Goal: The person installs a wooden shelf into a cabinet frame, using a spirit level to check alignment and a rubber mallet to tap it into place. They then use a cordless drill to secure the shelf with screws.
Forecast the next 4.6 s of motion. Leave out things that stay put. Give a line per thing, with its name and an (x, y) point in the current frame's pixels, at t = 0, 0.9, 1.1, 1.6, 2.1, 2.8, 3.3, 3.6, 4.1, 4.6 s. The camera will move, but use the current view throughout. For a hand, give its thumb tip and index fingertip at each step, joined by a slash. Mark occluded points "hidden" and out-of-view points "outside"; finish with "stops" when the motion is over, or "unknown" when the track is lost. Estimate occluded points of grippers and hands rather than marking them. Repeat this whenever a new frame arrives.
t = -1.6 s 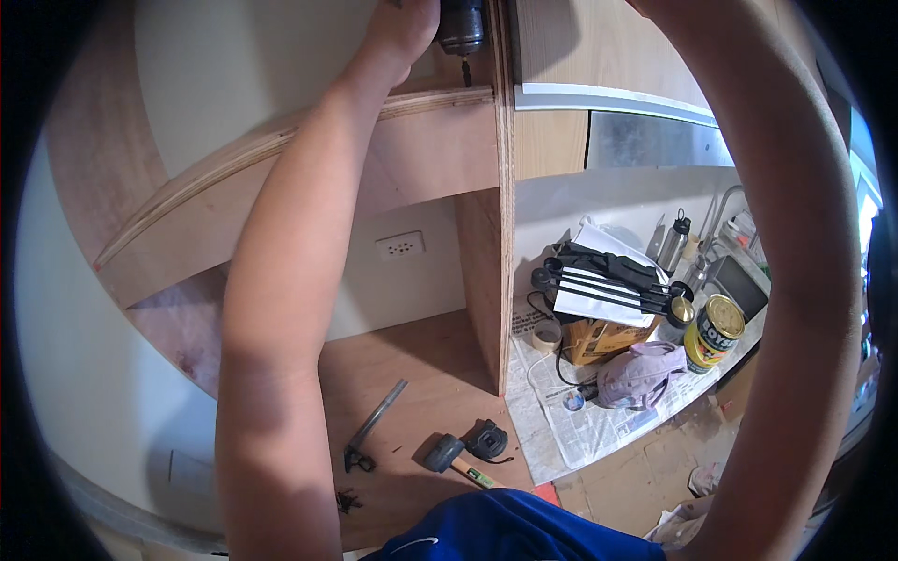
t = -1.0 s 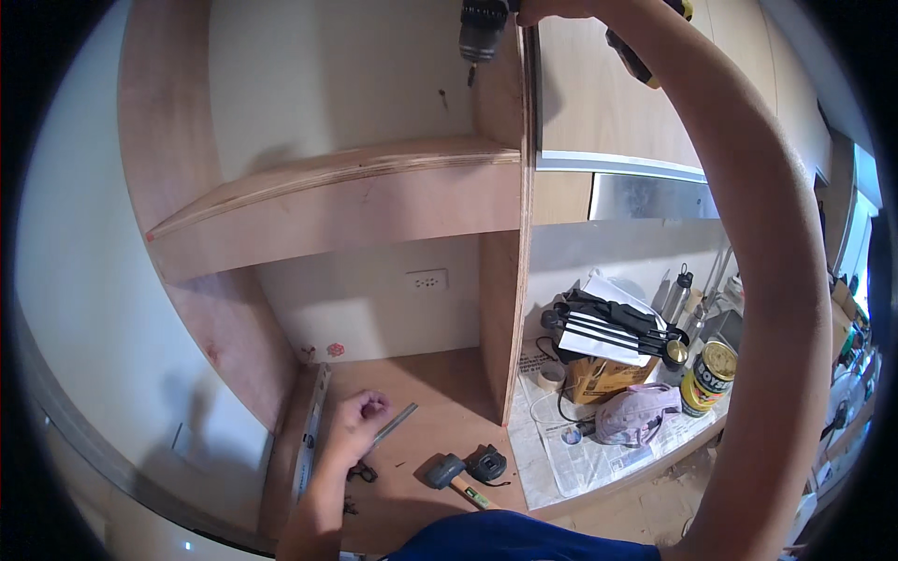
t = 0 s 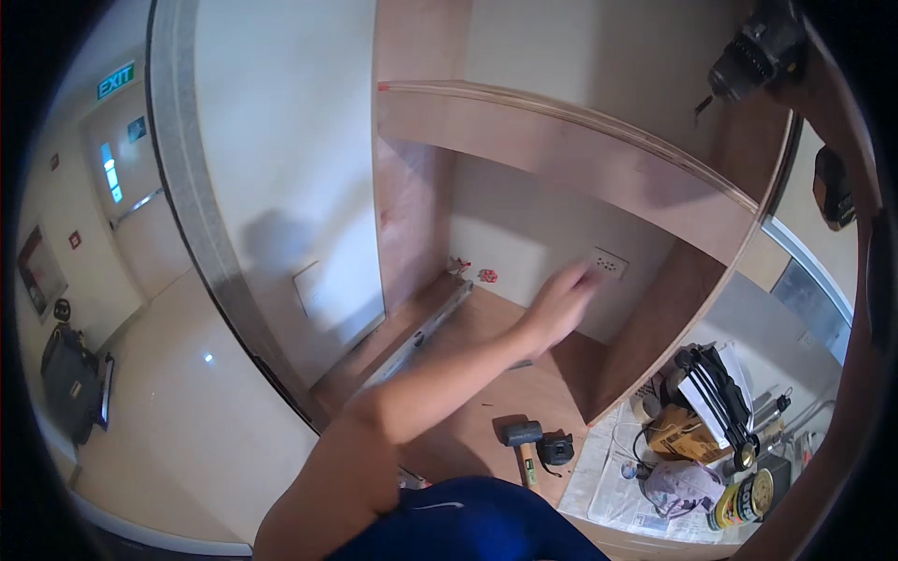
grey and yellow cordless drill: (772, 39) (430, 84) (442, 100) (454, 341) (474, 339) (486, 320) (482, 323) (478, 290) (404, 38) (394, 39)
black screw: hidden hidden hidden hidden (381, 330) (382, 318) (383, 321) (389, 305) (399, 63) (393, 71)
left hand: (588, 284)/(589, 288) (362, 227)/(379, 223) (365, 271)/(382, 272) (374, 337)/(381, 337) (374, 318)/(380, 318) (372, 316)/(374, 318) (377, 319)/(380, 319) (389, 301)/(395, 303) (391, 60)/(396, 68) (386, 65)/(390, 73)
right hand: (759, 88)/(775, 32) (445, 123)/(451, 47) (471, 140)/(467, 60) (439, 357)/(495, 324) (452, 354)/(505, 323) (459, 331)/(511, 302) (459, 336)/(511, 306) (467, 303)/(514, 261) (443, 8)/outside (424, 14)/outside

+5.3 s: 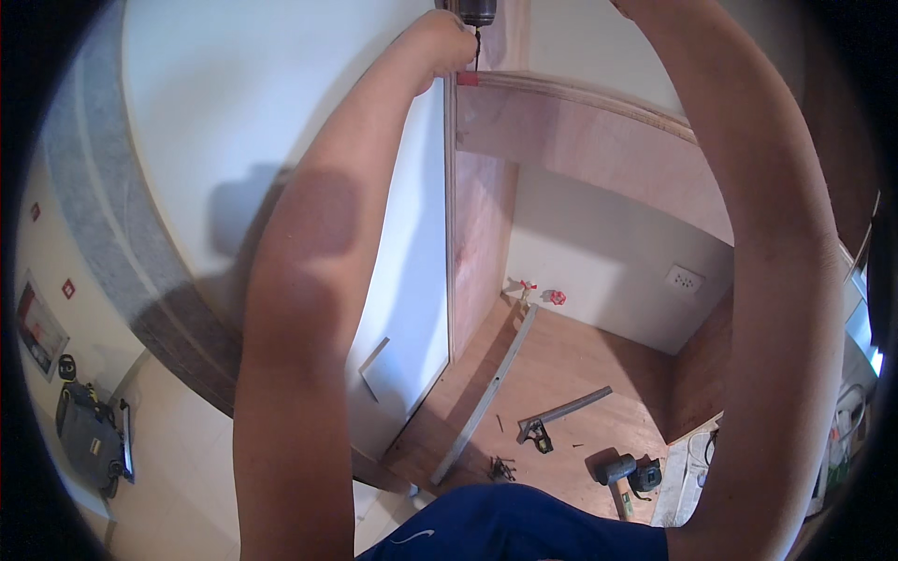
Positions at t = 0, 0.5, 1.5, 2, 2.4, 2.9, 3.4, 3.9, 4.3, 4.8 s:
grey and yellow cordless drill: (477, 8) outside outside outside outside outside outside outside outside outside
left hand: (464, 50)/(467, 58) (459, 57)/(466, 67) (457, 58)/(456, 71) (472, 1)/(451, 37) outside outside outside outside outside outside

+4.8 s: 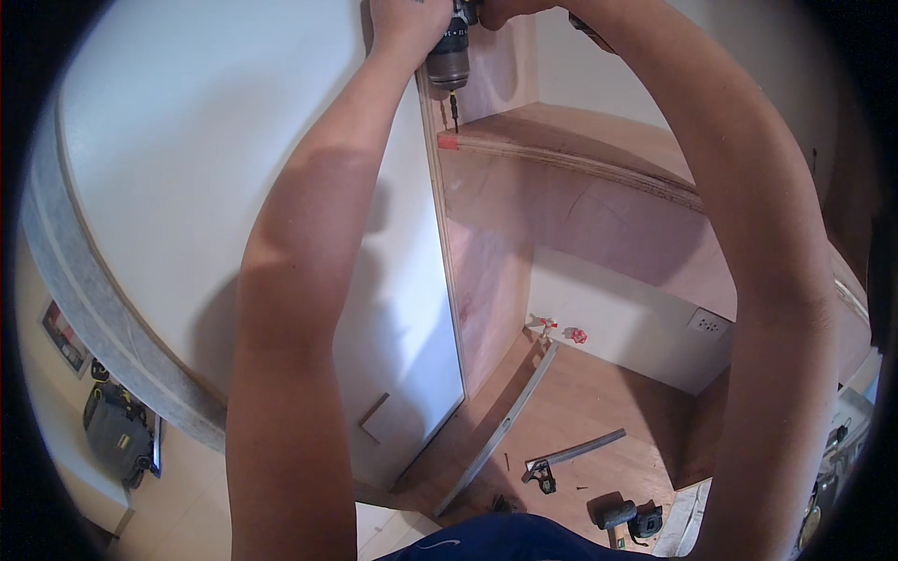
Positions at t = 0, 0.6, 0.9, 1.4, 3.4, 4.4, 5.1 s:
grey and yellow cordless drill: (457, 17) (456, 22) (463, 24) (459, 31) hidden hidden outside
left hand: outside outside outside outside (585, 232)/(566, 151) (494, 483)/(490, 480) (494, 480)/(489, 478)

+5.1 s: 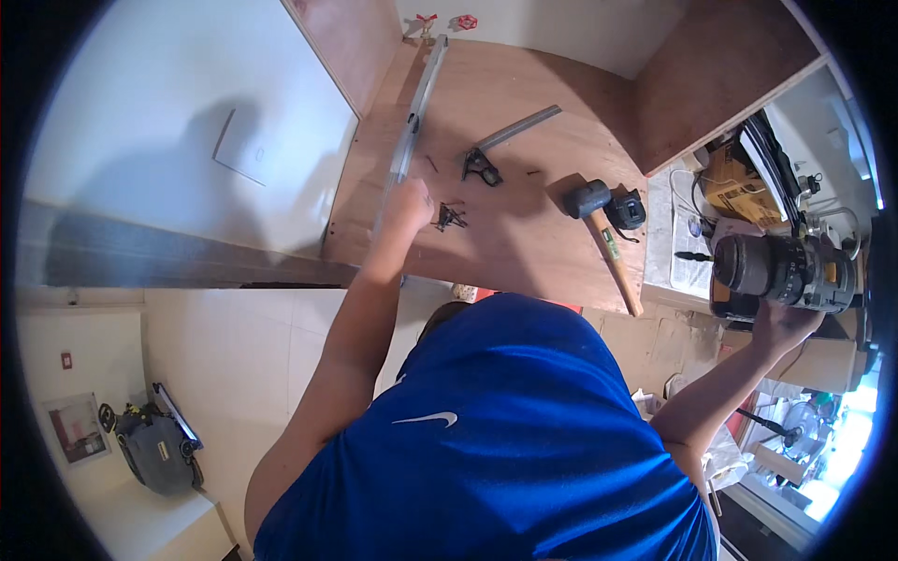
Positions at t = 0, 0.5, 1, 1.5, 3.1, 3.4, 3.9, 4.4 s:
grey and yellow cordless drill: (803, 273) (742, 211) (711, 144) (701, 139) hidden hidden hidden hidden
left hand: (429, 195)/(422, 196) (442, 186)/(444, 181) (540, 158)/(548, 141) (532, 161)/(540, 166) unknown
right hand: (767, 279)/(823, 265) (710, 210)/(766, 190) (683, 164)/(760, 109) (674, 158)/(754, 107) unknown

